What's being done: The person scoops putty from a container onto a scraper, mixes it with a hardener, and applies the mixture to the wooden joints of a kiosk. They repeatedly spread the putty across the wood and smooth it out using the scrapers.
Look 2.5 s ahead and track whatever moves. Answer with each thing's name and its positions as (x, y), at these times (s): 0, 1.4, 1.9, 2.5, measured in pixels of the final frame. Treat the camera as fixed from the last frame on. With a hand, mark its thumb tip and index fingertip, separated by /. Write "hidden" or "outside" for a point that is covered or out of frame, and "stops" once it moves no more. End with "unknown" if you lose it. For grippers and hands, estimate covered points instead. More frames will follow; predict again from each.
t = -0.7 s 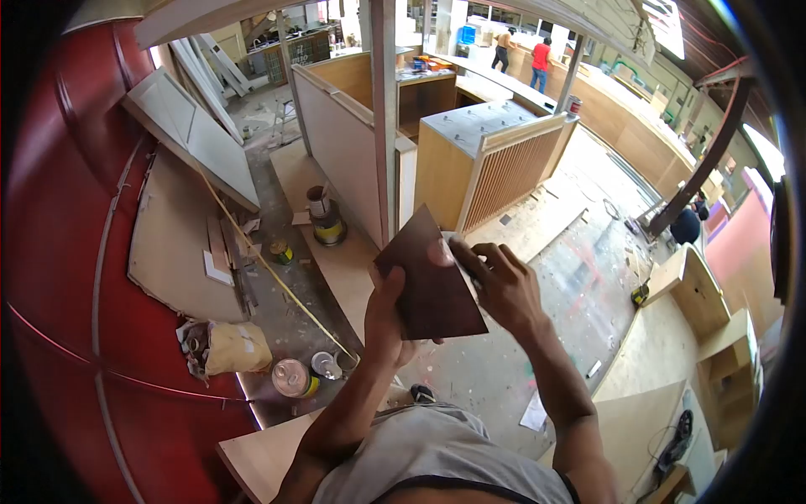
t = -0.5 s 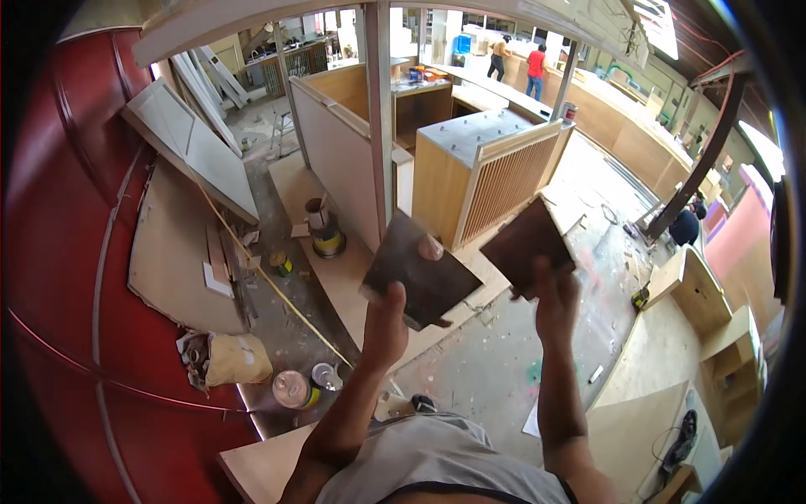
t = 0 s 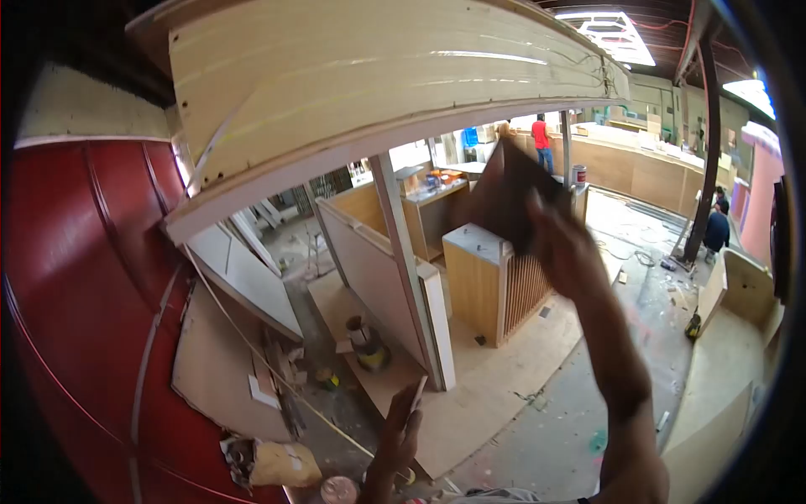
dark rectangular scraper with a dab of putty: (416, 401) (352, 428) (357, 432) (384, 318)
dark rectangular scraper: (506, 195) hidden hidden (409, 129)
left hand: (421, 415)/(422, 389) (373, 469)/(353, 443) (375, 453)/(356, 441) (346, 331)/(377, 296)
right hand: (528, 213)/(518, 197) outside outside (472, 172)/(438, 132)

